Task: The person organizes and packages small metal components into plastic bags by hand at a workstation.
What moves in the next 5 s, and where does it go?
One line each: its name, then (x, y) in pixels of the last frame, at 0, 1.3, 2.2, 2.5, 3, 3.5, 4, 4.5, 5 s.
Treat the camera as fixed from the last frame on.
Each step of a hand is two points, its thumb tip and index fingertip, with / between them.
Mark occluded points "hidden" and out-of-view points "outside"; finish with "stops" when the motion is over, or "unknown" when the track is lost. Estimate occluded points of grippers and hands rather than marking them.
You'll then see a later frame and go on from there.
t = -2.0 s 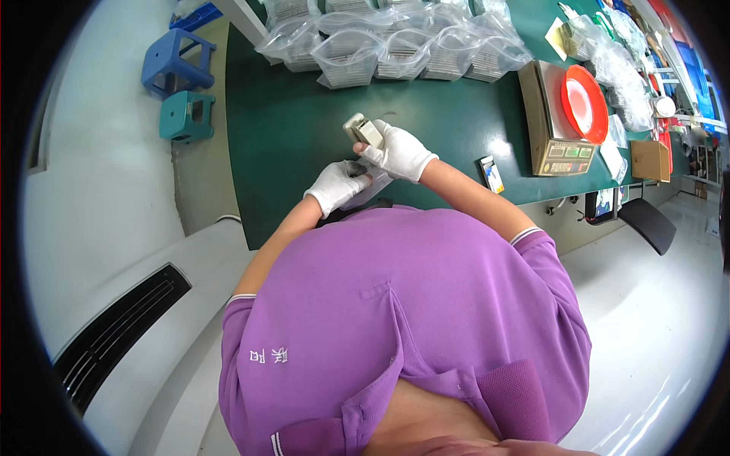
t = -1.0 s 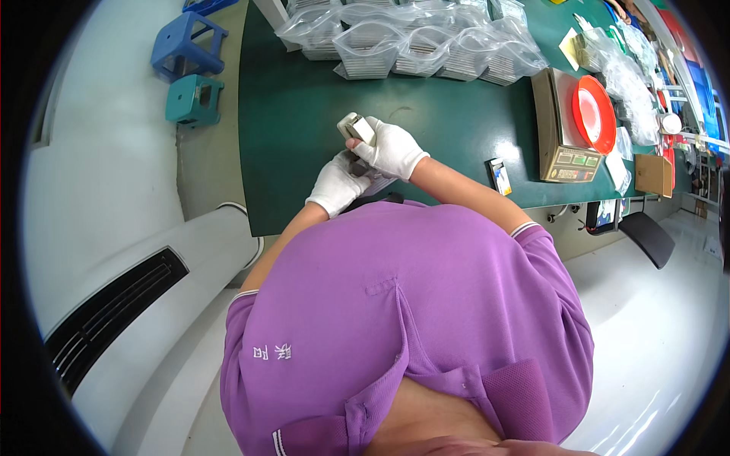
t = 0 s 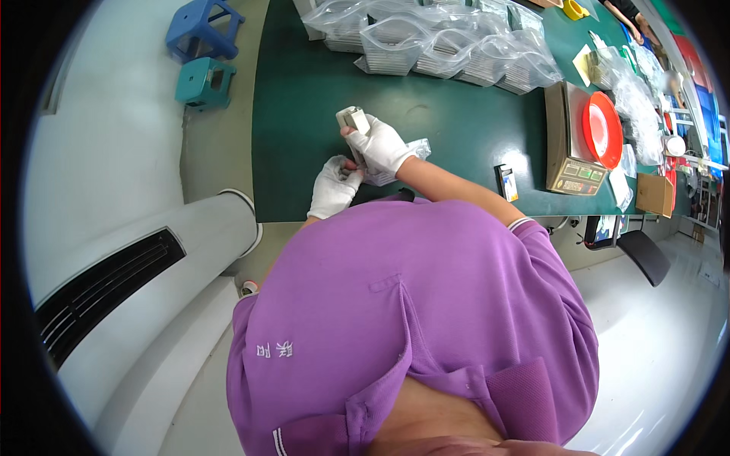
beige stapler: (356, 128) (466, 134) stops
clear bag of metal rods: (388, 168) (368, 145) outside outside outside (385, 2) outside stops
clear bag of metal rods: (391, 48) (391, 48) (391, 48) (391, 48) (391, 48) (391, 48) (391, 48) (386, 54) (381, 123)
left hand: (360, 174)/(356, 165) (380, 162)/(369, 129) (390, 1)/(385, 1) (381, 2)/outside (384, 3)/outside outside outside (360, 53)/(363, 55) (365, 130)/(362, 120)
right hand: (345, 130)/(354, 124) (383, 138)/(384, 130) outside outside (390, 5)/outside outside (401, 3)/outside (405, 64)/(412, 55) (401, 135)/(404, 119)

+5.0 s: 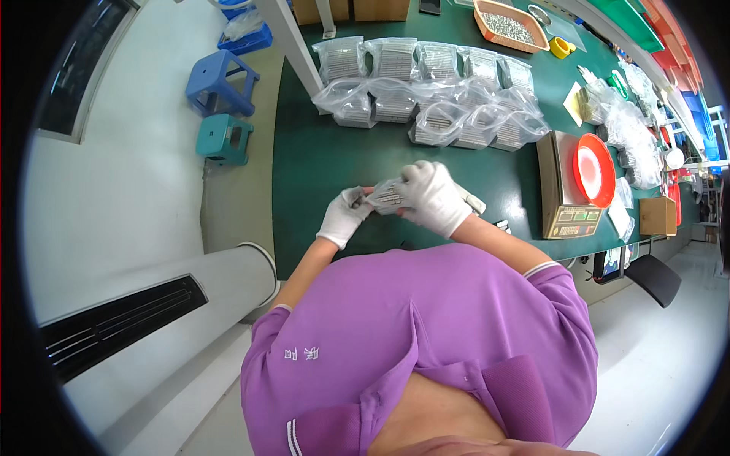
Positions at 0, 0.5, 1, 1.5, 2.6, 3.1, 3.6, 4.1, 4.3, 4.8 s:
clear bag of metal rods: (387, 197) (389, 202) (380, 205) (394, 200) (394, 227) (395, 221) (395, 220) (395, 220) (394, 219) (396, 211)
left hand: (374, 202)/(371, 192) (373, 205)/(366, 205) (384, 210)/(378, 194) (385, 196)/(385, 186) (375, 243)/(373, 244) (364, 219)/(365, 226) (368, 220)/(365, 221) (375, 225)/(372, 224) (379, 227)/(376, 224) (399, 228)/(397, 224)
right hand: (404, 207)/(406, 193) (390, 202)/(390, 198) (379, 211)/(378, 205) (412, 207)/(418, 194) (421, 239)/(423, 241) (422, 210)/(422, 211) (423, 218)/(422, 215) (420, 222)/(420, 218) (421, 225)/(422, 222) (408, 231)/(408, 225)

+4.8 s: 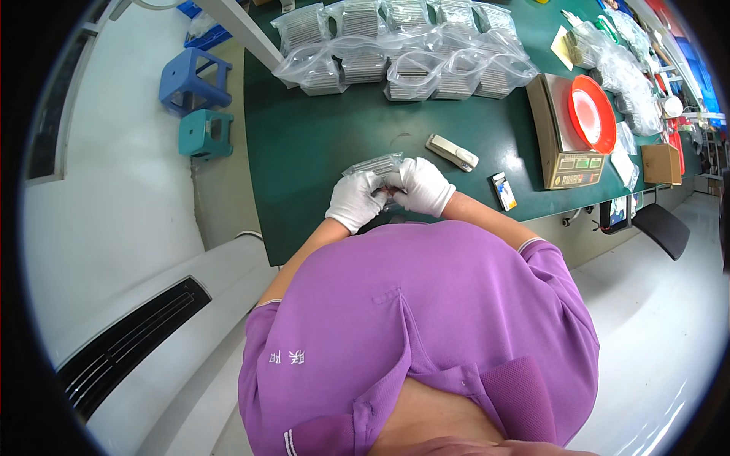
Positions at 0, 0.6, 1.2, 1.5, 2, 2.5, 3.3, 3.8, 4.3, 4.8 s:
beige stapler: (453, 153) (453, 153) (453, 153) (453, 153) (453, 153) (453, 153) (453, 153) (453, 153) (422, 133) (399, 149)
clear bag of metal rods: (380, 174) (375, 188) (380, 182) (382, 184) (377, 198) (380, 198) (382, 195) (387, 193) stops
left hand: (386, 192)/(383, 188) (346, 225)/(338, 206) (363, 198)/(352, 174) (369, 195)/(363, 189) (352, 190)/(358, 192) (385, 185)/(376, 183) (368, 211)/(362, 202) (379, 202)/(375, 193) (383, 194)/(380, 193) (385, 193)/(383, 194)
right hand: (394, 194)/(393, 187) (424, 214)/(418, 190) (406, 178)/(402, 165) (401, 193)/(394, 180) (399, 176)/(397, 180) (404, 174)/(404, 178) (405, 189)/(402, 183) (409, 177)/(410, 182) (417, 149)/(430, 137) (385, 157)/(399, 150)

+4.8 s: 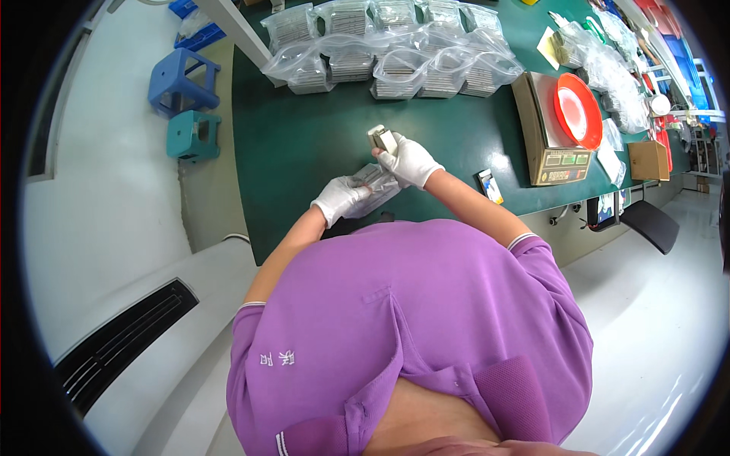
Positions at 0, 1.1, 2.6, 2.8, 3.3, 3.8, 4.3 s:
beige stapler: (386, 144) (352, 154) (446, 144) stops
clear bag of metal rods: (373, 189) (367, 199) (364, 186) (365, 169) outside (399, 17) (386, 19)
left hand: (371, 191)/(370, 192) (368, 193)/(361, 177) (353, 210)/(343, 211) (348, 167)/(331, 149) (411, 17)/(400, 7) (407, 26)/(406, 29) outside
right hand: (372, 154)/(385, 148) (342, 163)/(357, 154) (386, 199)/(385, 192) (382, 154)/(385, 149) outside (404, 1)/outside (385, 24)/(382, 6)

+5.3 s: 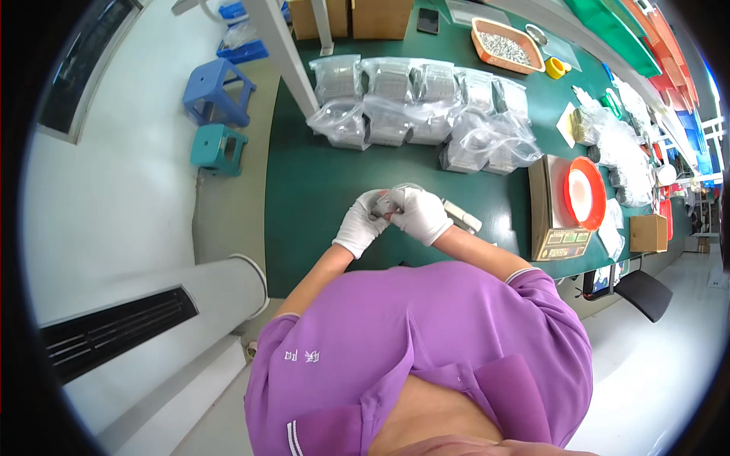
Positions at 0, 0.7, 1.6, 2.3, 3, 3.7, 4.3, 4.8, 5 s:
clear bag of metal rods: (390, 205) (379, 232) (383, 232) (387, 233) (383, 254) (382, 249) (384, 250) (383, 245) (383, 244)
left hand: (388, 220)/(383, 194) (364, 230)/(356, 229) (377, 232)/(380, 213) (367, 216)/(371, 216) (366, 273)/(366, 276) (352, 252)/(352, 254) (362, 260)/(359, 257) (379, 262)/(378, 257) (381, 262)/(382, 255)
right hand: (393, 213)/(395, 207) (377, 242)/(387, 232) (385, 247)/(381, 223) (406, 228)/(407, 210) (408, 267)/(407, 266) (413, 246)/(411, 241) (410, 258)/(408, 253) (399, 265)/(396, 258) (397, 264)/(393, 257)

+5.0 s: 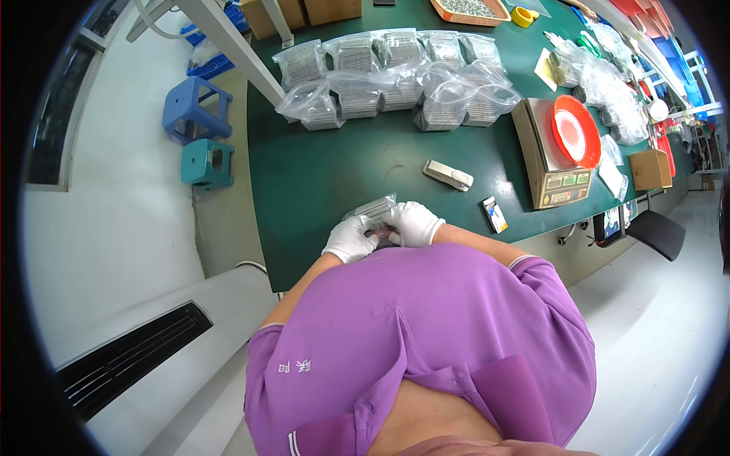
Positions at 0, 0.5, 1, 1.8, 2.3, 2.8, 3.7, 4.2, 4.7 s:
left hand: (377, 236)/(376, 229) (352, 253)/(348, 254) (360, 250)/(353, 246) (365, 229)/(363, 225) (347, 218)/(352, 221) (357, 210)/(352, 208) (378, 234)/(375, 220) (357, 233)/(352, 224) (361, 239)/(353, 231)
right hand: (393, 235)/(387, 228) (415, 238)/(419, 232) (410, 242)/(398, 233) (390, 226)/(387, 225) (393, 202)/(391, 209) (396, 199)/(398, 202) (397, 217)/(397, 212) (407, 209)/(406, 208) (404, 208)/(404, 208)

